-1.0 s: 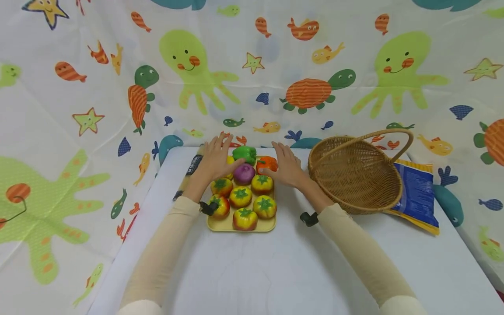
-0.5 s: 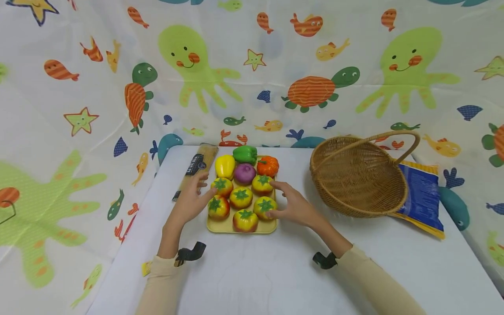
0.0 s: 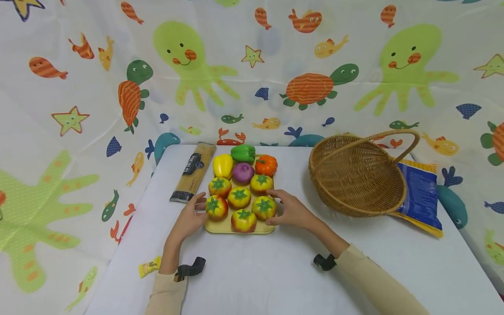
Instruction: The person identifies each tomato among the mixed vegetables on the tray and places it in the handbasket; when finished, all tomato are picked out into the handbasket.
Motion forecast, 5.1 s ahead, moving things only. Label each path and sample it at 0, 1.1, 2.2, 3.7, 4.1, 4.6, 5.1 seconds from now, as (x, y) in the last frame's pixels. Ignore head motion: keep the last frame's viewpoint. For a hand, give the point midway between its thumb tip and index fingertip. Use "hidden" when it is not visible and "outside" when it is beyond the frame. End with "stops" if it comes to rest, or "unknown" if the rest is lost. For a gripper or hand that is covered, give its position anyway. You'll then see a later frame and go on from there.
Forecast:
yellow-red tomato: (265, 207) (264, 207) (295, 189) (346, 143) (340, 153) (336, 166) (337, 171)
right hand: (262, 207) (260, 207) (293, 190) (346, 143) (337, 151) (333, 165) (334, 170)

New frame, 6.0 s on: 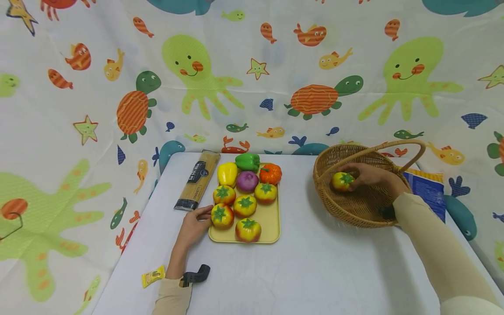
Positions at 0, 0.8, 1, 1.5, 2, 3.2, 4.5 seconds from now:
yellow-red tomato: (248, 230) (248, 230) (248, 230) (248, 230) (248, 230) (248, 230) (255, 218)
right hand: (340, 181) (343, 169) (347, 164) (353, 184) (297, 213) (246, 227) (251, 218)

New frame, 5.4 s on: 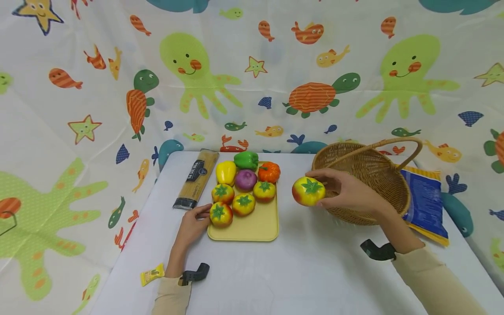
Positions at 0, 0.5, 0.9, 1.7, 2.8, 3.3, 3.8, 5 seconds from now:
yellow-red tomato: (309, 192) (346, 183) (365, 167) (359, 154) (351, 165) (351, 166) (356, 171) (354, 171)
right hand: (308, 191) (346, 183) (366, 165) (358, 154) (350, 163) (350, 163) (349, 163) (345, 179)

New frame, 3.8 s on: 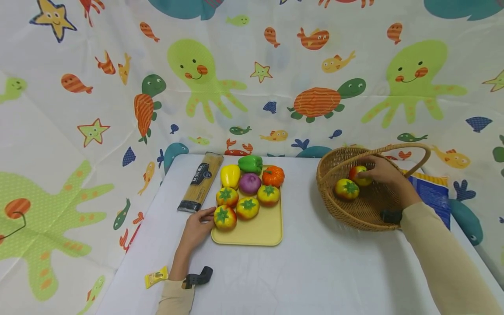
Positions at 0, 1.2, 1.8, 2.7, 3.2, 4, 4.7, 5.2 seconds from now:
yellow-red tomato: (247, 207) (247, 207) (247, 207) (247, 207) (247, 206) (248, 209) (261, 203) (292, 203)
right hand: (354, 167) (350, 184) (277, 206) (245, 207) (240, 204) (242, 206) (253, 202) (285, 202)

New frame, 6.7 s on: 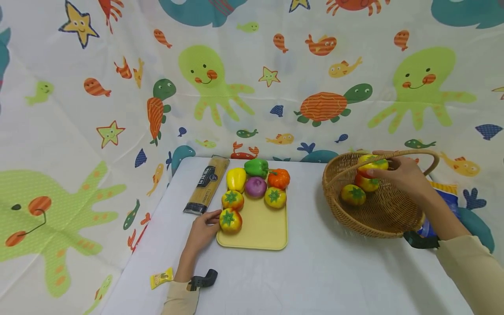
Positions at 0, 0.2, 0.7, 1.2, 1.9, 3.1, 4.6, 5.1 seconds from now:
yellow-red tomato: (372, 165) (367, 161) (356, 164) (351, 169) (353, 176) (357, 181) stops
right hand: (370, 162) (365, 158) (352, 161) (347, 167) (346, 175) (357, 162) (288, 203) (275, 196)

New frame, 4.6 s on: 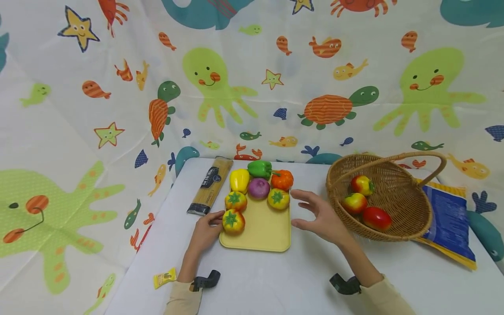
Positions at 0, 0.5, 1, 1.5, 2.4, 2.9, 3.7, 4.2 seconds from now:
yellow-red tomato: (278, 199) (278, 199) (279, 199) (279, 198) (280, 196) (293, 198) (358, 191) (378, 187)
right hand: (288, 208) (277, 200) (275, 200) (276, 199) (277, 196) (292, 197) (361, 190) (381, 186)

